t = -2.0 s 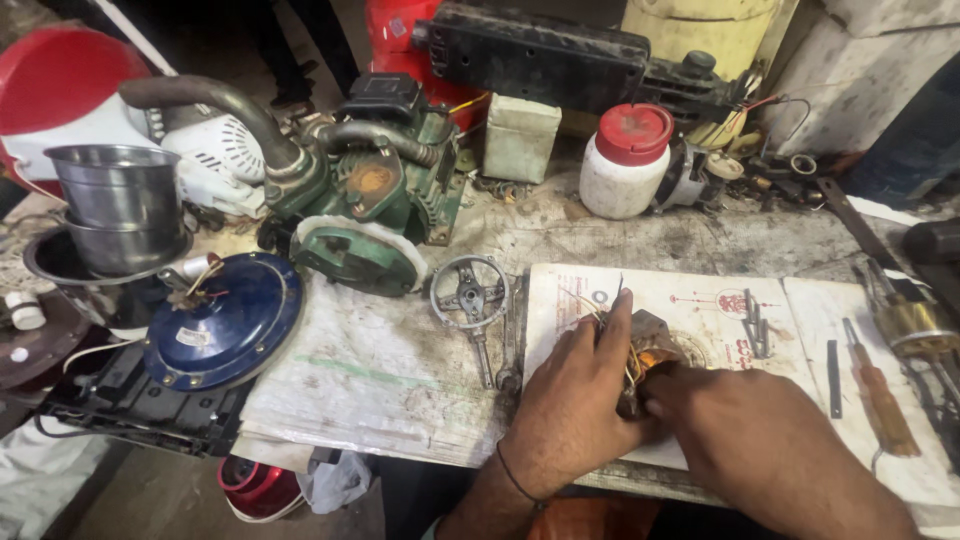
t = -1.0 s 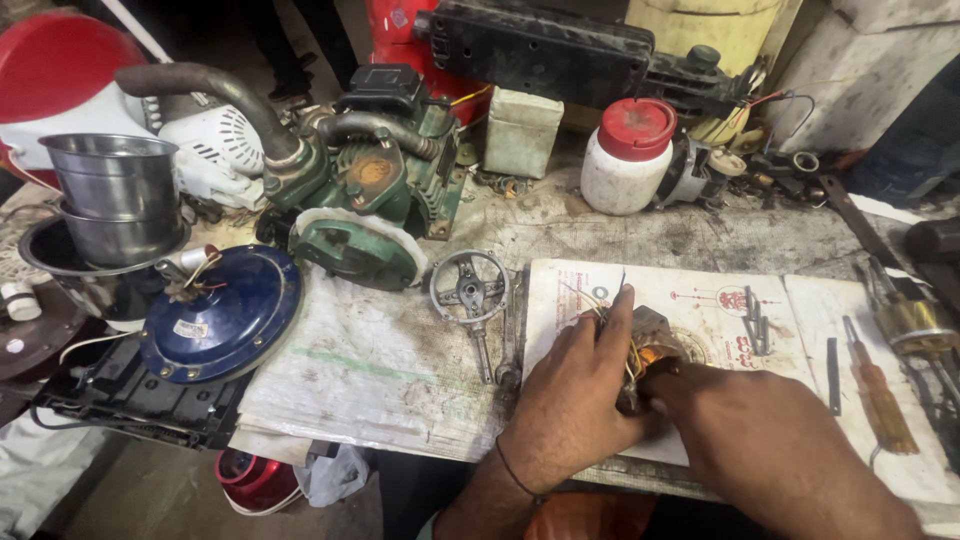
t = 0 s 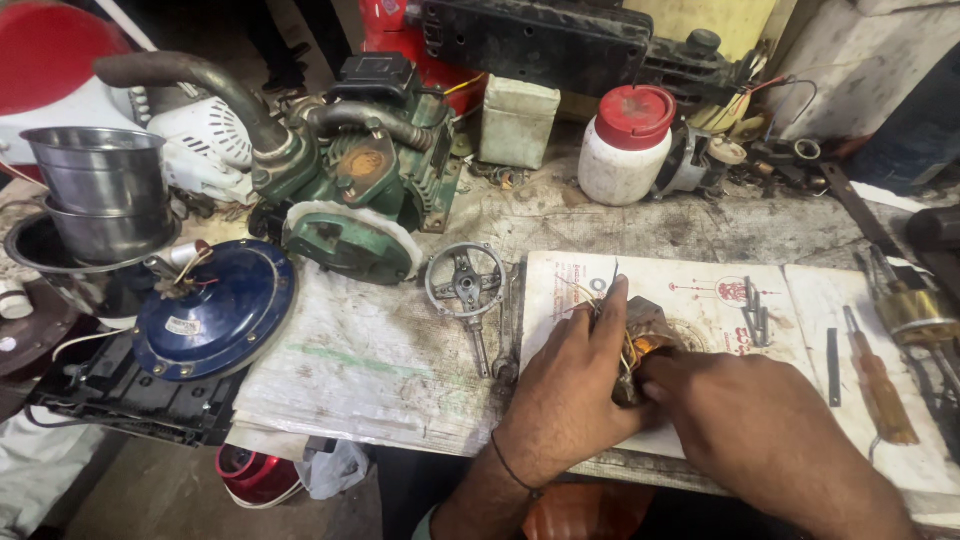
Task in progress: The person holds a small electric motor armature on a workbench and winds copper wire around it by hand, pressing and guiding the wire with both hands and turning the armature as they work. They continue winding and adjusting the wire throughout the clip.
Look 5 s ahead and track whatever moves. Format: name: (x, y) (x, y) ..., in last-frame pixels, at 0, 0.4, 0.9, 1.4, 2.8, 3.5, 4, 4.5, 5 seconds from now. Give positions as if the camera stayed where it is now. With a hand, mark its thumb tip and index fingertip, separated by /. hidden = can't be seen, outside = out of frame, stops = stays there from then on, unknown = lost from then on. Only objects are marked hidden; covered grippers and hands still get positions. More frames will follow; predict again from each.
left hand: (665, 420)/(613, 277) (659, 411)/(608, 273) (664, 415)/(608, 273) (660, 414)/(609, 275) (667, 421)/(614, 277) (664, 421)/(615, 277) (666, 419)/(621, 274) (661, 420)/(658, 311) (656, 424)/(642, 304)
right hand: (678, 412)/(672, 400) (648, 386)/(657, 392) (676, 407)/(665, 393) (689, 411)/(666, 386) stops

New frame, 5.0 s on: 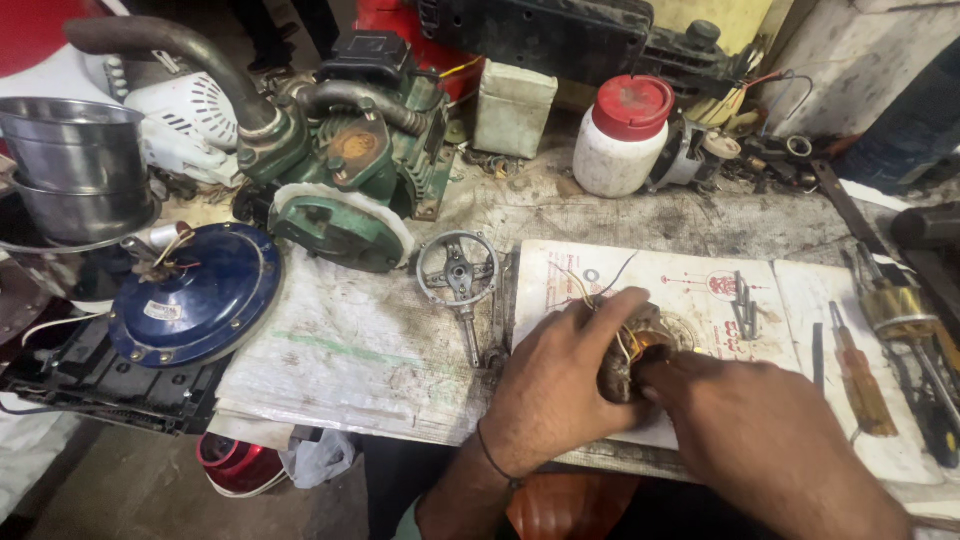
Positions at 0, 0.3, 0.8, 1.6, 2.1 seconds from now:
left hand: (647, 415)/(637, 296) (651, 411)/(626, 302) (649, 416)/(615, 300) (646, 419)/(616, 294) (646, 421)/(615, 292)

